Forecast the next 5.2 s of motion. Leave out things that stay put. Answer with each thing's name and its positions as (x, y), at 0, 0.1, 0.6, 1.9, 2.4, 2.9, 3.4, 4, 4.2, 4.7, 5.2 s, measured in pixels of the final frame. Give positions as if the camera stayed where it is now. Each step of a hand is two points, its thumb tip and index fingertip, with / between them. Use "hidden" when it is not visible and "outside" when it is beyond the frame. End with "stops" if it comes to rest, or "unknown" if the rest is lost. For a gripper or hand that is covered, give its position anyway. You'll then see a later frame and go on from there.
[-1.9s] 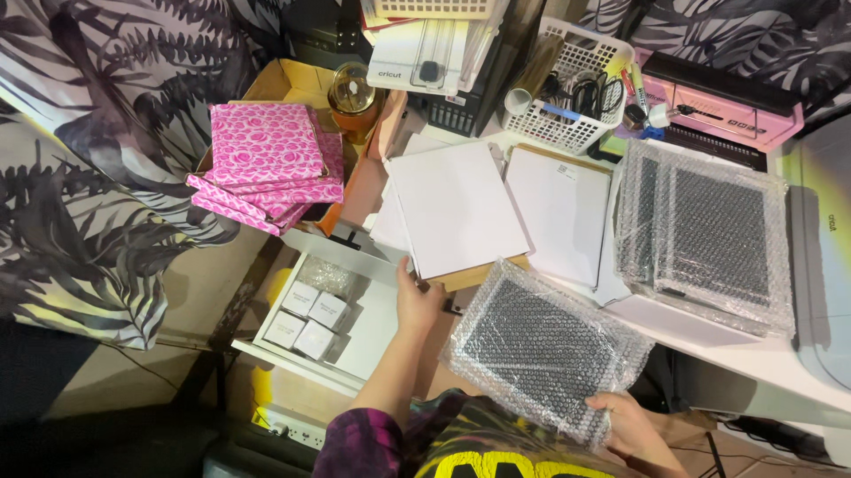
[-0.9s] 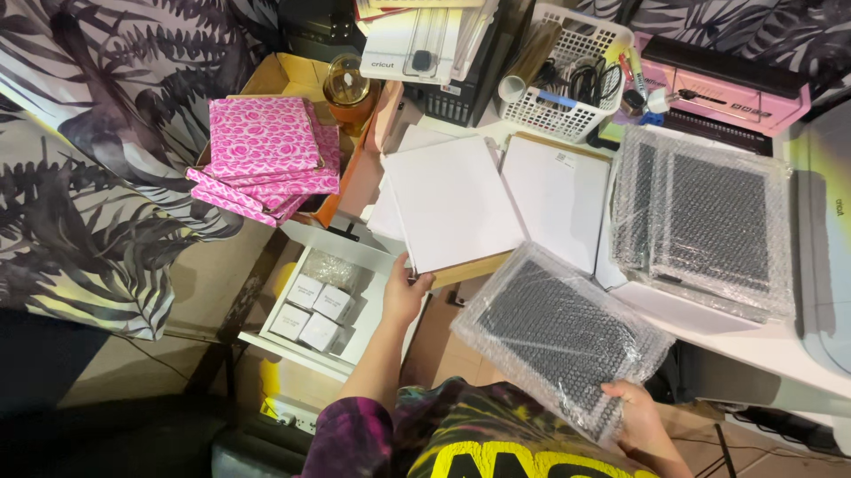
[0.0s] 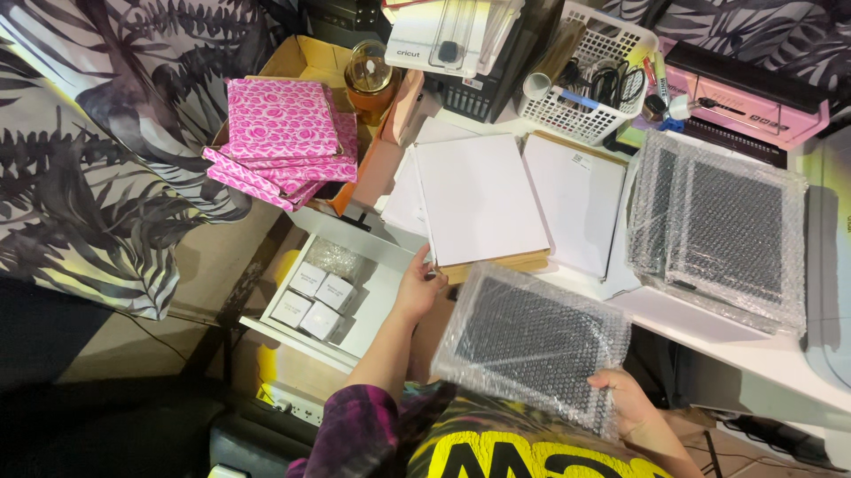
bubble-wrapped dark tablet: (532, 345) (539, 340) (548, 315) (547, 312) (545, 309) (544, 298) (539, 294) (513, 274) (513, 276) (528, 285) (513, 292)
flat white cardboard box: (480, 202) (480, 202) (478, 201) (493, 193) (492, 193) (501, 181) (500, 176) (474, 191) (472, 190) (489, 198) (493, 221)
left hand: (446, 285)/(435, 250) (447, 286)/(436, 250) (455, 288)/(439, 255) (453, 279)/(446, 257) (449, 273)/(447, 258) (459, 254)/(453, 261) (455, 252)/(453, 261) (454, 285)/(461, 286) (454, 281)/(460, 282) (486, 284)/(493, 277) (488, 312)/(489, 299)
right hand: (593, 388)/(611, 392) (594, 380)/(604, 382) (586, 378)/(577, 357) (577, 367)/(575, 349) (574, 350)/(557, 348) (559, 352)/(568, 354) (550, 350)/(542, 353) (523, 324)/(515, 322) (519, 327)/(511, 324) (528, 347)/(529, 350) (502, 300)/(496, 317)

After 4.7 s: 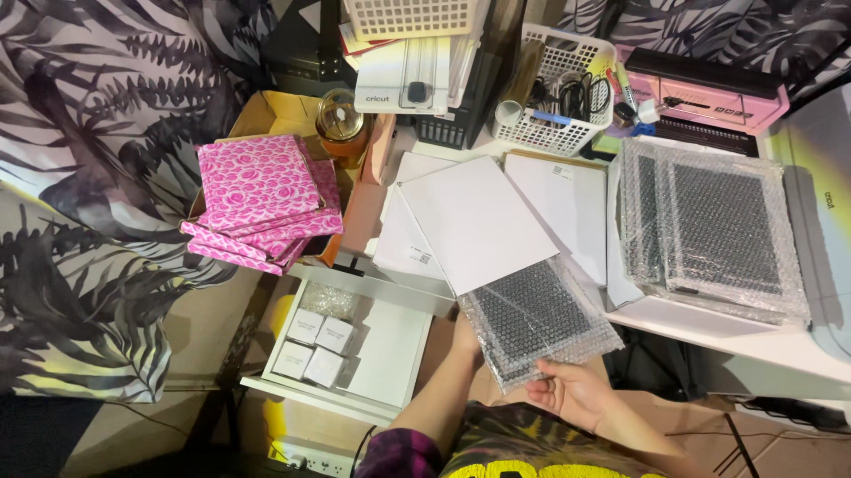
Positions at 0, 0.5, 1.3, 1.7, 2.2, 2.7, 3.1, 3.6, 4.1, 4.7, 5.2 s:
bubble-wrapped dark tablet: (529, 305) (516, 318) hidden hidden hidden hidden hidden hidden hidden hidden hidden
flat white cardboard box: (477, 224) (485, 249) (466, 263) (468, 259) (455, 243) (463, 245) (460, 249) (458, 259) (464, 252) (462, 245) (466, 244)
left hand: (488, 312)/(493, 303) (495, 342)/(494, 327) (478, 346)/(483, 344) (478, 342)/(482, 339) (469, 318)/(476, 316) (427, 313)/(431, 300) (432, 320)/(404, 293) (431, 336)/(431, 317) (455, 339)/(444, 315) (452, 330)/(441, 309) (463, 336)/(449, 305)
right hand: (540, 369)/(542, 372) (507, 328)/(504, 346) (501, 327)/(493, 307) (491, 327)/(491, 324) (478, 302)/(473, 302) (496, 284)/(494, 285) (481, 298)/(486, 301) (556, 294)/(552, 292) (537, 317)/(548, 303) (522, 301)/(541, 291) (533, 292)/(546, 297)

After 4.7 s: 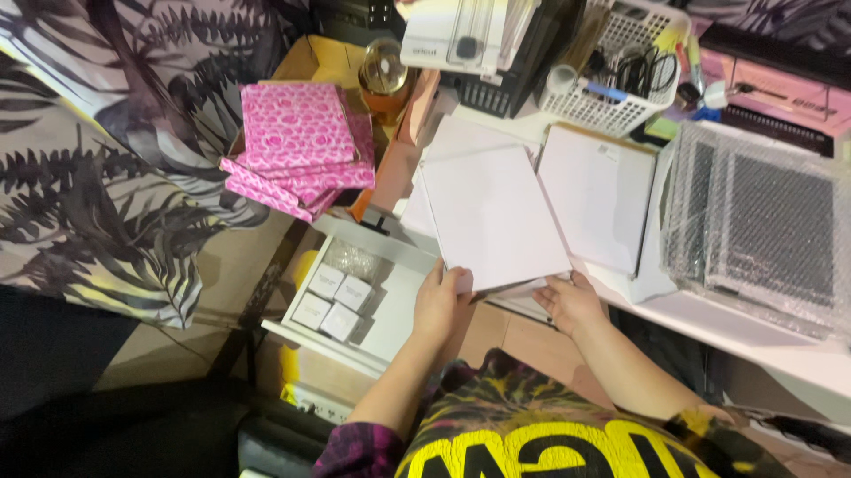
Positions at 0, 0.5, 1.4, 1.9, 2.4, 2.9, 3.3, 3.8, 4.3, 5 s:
flat white cardboard box: (493, 218) (498, 217) (505, 217) (506, 217) (504, 216) (501, 213) (498, 209) (495, 209) (482, 197) (472, 176)
left hand: (473, 301)/(464, 278) (483, 308)/(473, 275) (491, 307)/(480, 276) (496, 301)/(486, 278) (494, 301)/(485, 277) (501, 301)/(489, 271) (496, 297)/(485, 269) (489, 296)/(483, 269) (437, 260)/(427, 252) (412, 226)/(394, 217)
right hand: (548, 282)/(569, 275) (560, 275)/(573, 281) (501, 299)/(506, 301) (515, 288)/(506, 303) (523, 285)/(517, 293) (546, 287)/(544, 264) (543, 274)/(541, 262) (560, 270)/(556, 256) (549, 268)/(553, 245) (516, 302)/(513, 287)

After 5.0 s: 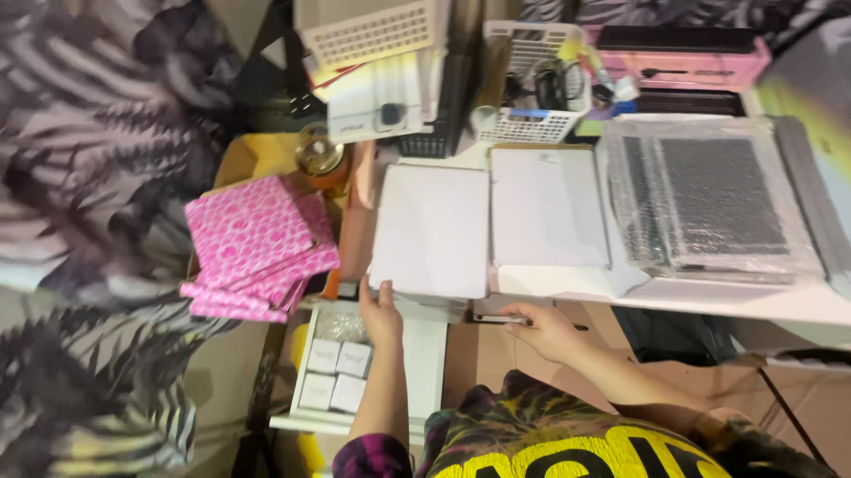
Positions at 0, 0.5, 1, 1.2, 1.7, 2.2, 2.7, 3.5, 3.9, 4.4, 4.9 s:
flat white cardboard box: (431, 231) (416, 173) stops
flat white cardboard box with QR label: (548, 206) (548, 206) (553, 205) (551, 202) (554, 196) (517, 307) (455, 289) (483, 262) (454, 246) (440, 243) (438, 241)
left hand: (389, 288)/(369, 283) (390, 292)/(365, 289) (513, 269)/(514, 240) (513, 271)/(509, 234) (508, 250)/(505, 226) (482, 371)/(463, 358) (459, 382)/(430, 360) (511, 351)/(456, 299) (431, 322)/(403, 300) (395, 321)/(384, 296) (396, 324)/(379, 294)
right hand: (510, 334)/(503, 319) (592, 324)/(586, 312) (601, 370)/(595, 357) (616, 379)/(608, 369) (613, 368)/(604, 358) (589, 281)/(572, 291) (530, 303)/(527, 283) (562, 283)/(542, 279) (506, 305)/(502, 315) (507, 296)/(514, 285) (531, 310)/(526, 296)

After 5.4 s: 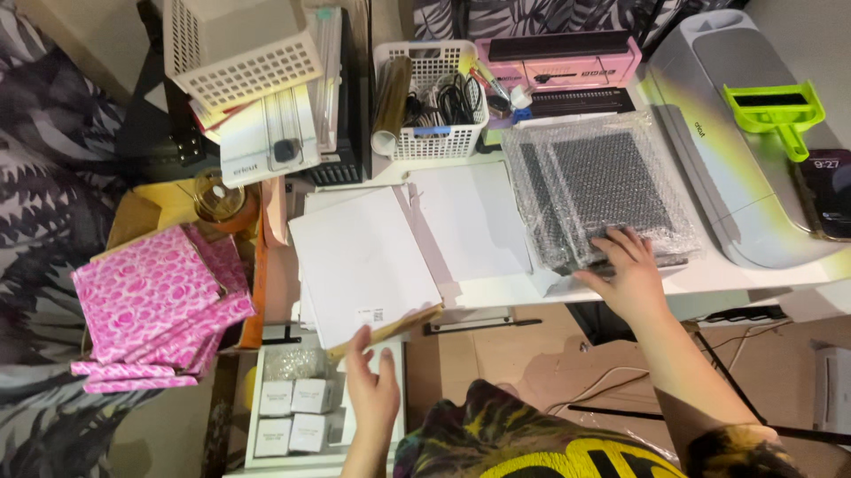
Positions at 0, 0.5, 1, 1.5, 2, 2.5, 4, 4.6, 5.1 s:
bubble-wrapped dark tablet: (613, 190) (630, 194) (637, 215) (542, 287) (456, 328) (483, 321) (436, 343) (446, 341) (439, 331)
left hand: (385, 359)/(368, 336) (581, 286)/(575, 279) (638, 257)/(621, 255) (539, 368)/(545, 359) (414, 441)/(394, 414) (346, 354)/(338, 350) (382, 369)/(386, 355) (390, 366)/(386, 353) (456, 340)/(474, 345)
right hand: (578, 284)/(594, 246) (622, 274)/(619, 271) (649, 328)/(653, 317) (611, 353)/(594, 327) (524, 349)/(537, 337) (538, 319)/(530, 324) (465, 354)/(473, 364) (484, 380)/(487, 385) (486, 371)/(491, 383)

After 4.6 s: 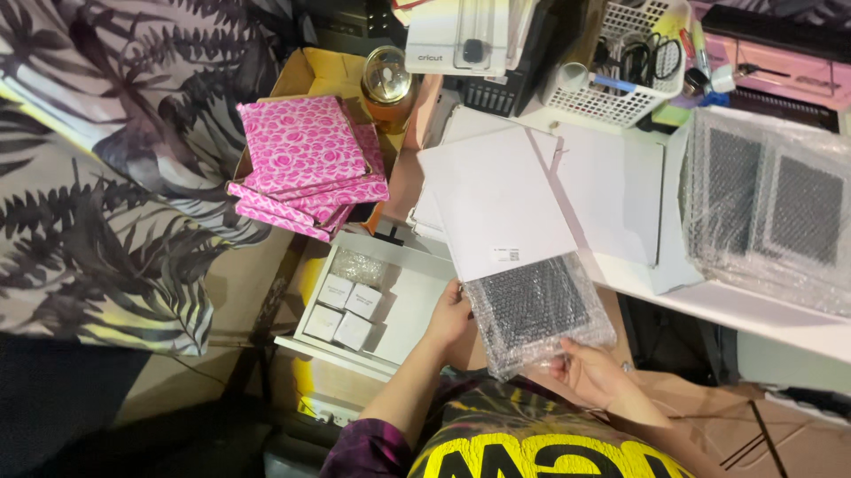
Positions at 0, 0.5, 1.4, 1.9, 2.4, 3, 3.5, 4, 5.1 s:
flat white cardboard box with QR label: (496, 202) (489, 192) (495, 188) (512, 216) (501, 215) stops
bubble-wrapped dark tablet: (533, 299) (534, 287) (540, 277) (533, 287) (499, 293) hidden hidden hidden hidden
left hand: (482, 299)/(480, 286) (550, 300)/(569, 311) (587, 314)/(592, 323) (539, 295)/(541, 293) (519, 301)/(520, 299) (515, 293)/(518, 297) (509, 294)/(499, 285) (468, 306)/(447, 289) (466, 307)/(462, 295)
right hand: (563, 347)/(565, 353) (573, 339)/(574, 352) (585, 329)/(570, 350) (551, 292)/(543, 312) (535, 304)/(545, 294) (510, 283)/(511, 277) (519, 287)/(515, 271) (571, 294)/(577, 268) (567, 292)/(568, 277)

